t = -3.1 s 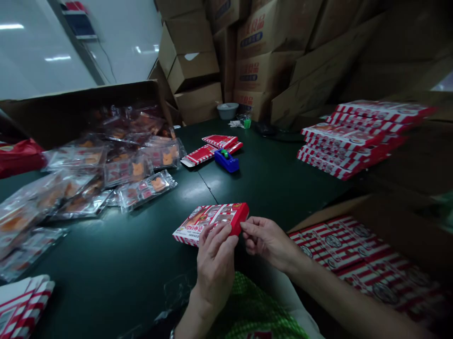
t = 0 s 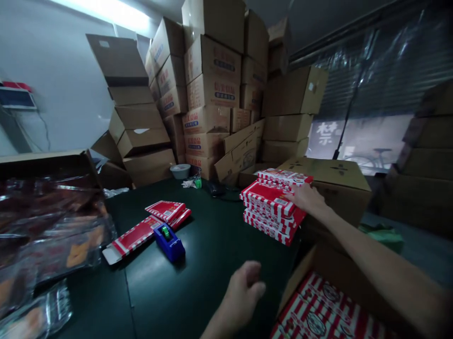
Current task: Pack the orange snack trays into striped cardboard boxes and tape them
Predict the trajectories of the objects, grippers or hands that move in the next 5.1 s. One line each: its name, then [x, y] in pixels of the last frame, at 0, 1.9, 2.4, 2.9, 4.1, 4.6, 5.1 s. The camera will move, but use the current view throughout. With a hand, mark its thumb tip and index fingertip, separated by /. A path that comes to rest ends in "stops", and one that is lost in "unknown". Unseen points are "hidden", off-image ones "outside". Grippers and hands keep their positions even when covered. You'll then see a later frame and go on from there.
red and white striped box: [166, 210] hidden [121, 281] hidden hidden [164, 304] outside
wrapped orange snack tray: [32, 318] outside hidden hidden hidden hidden outside
left hand: [259, 284]/[261, 265] outside unknown

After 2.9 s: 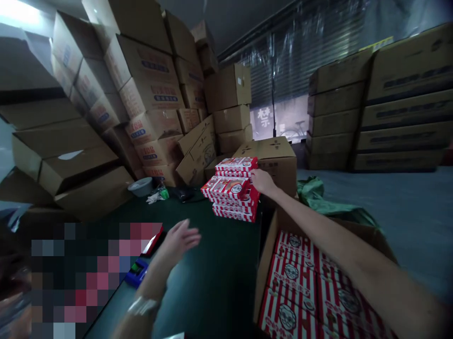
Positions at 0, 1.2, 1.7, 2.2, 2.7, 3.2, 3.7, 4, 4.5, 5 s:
right hand: [241, 182]/[242, 176] [273, 211]/[268, 216] [230, 326]/[226, 318] outside outside outside outside outside outside outside

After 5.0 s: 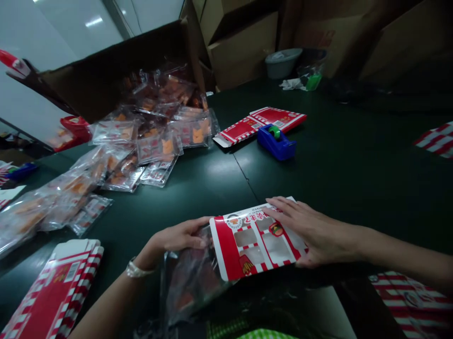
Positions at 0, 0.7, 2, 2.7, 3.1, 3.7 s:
red and white striped box: [258, 240] [269, 228] [271, 319] outside outside outside
wrapped orange snack tray: [193, 278] [193, 255] hidden hidden hidden hidden
left hand: [211, 243]/[224, 221] [173, 229]/[169, 227] [232, 258]/[214, 233] [235, 255]/[223, 255] [237, 267]/[238, 269] [246, 276]/[244, 282]
right hand: [299, 258]/[265, 210] [305, 229]/[293, 187] [277, 251]/[278, 215] [279, 251]/[276, 249] [287, 261]/[284, 263] [285, 272]/[286, 280]

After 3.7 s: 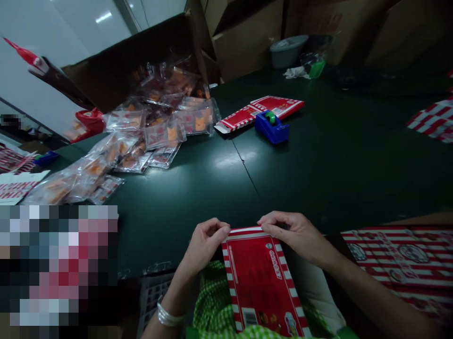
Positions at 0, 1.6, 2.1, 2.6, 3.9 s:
red and white striped box: [260, 281] hidden hidden hidden [257, 214]
right hand: [263, 225]/[265, 233] [280, 123]/[281, 122] [282, 122]/[282, 123] [277, 127]/[278, 130] [285, 198]/[283, 173]

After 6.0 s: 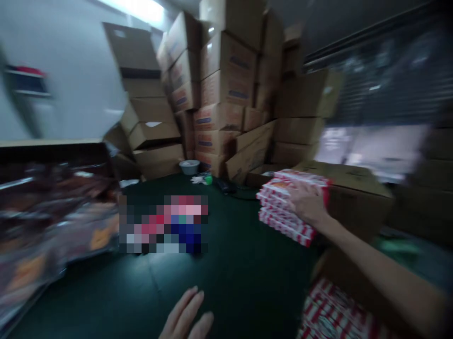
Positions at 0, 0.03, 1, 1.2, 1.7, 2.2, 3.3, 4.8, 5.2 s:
red and white striped box: hidden hidden [115, 335] outside [186, 316] outside outside outside outside
right hand: [279, 198]/[277, 190] [269, 199]/[266, 191] outside/[109, 294] outside/[122, 330] [207, 329]/[174, 295] outside/[189, 307] outside/[164, 333] outside outside

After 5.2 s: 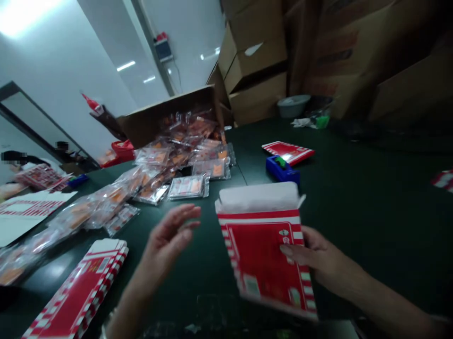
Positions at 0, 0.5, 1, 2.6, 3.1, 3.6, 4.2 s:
red and white striped box: [268, 250] [278, 327] outside hidden hidden [263, 268] [272, 263]
blue tape dispenser: [282, 170] [282, 170] [282, 170] [284, 172] [285, 179] stops
left hand: [202, 233]/[202, 213] [238, 271]/[239, 261] [242, 273]/[242, 280] unknown
right hand: [276, 248]/[259, 236] [285, 276]/[275, 259] [287, 275]/[291, 287] [288, 180]/[294, 170] [299, 172]/[299, 173] [299, 186]/[298, 187] [347, 230]/[365, 253]

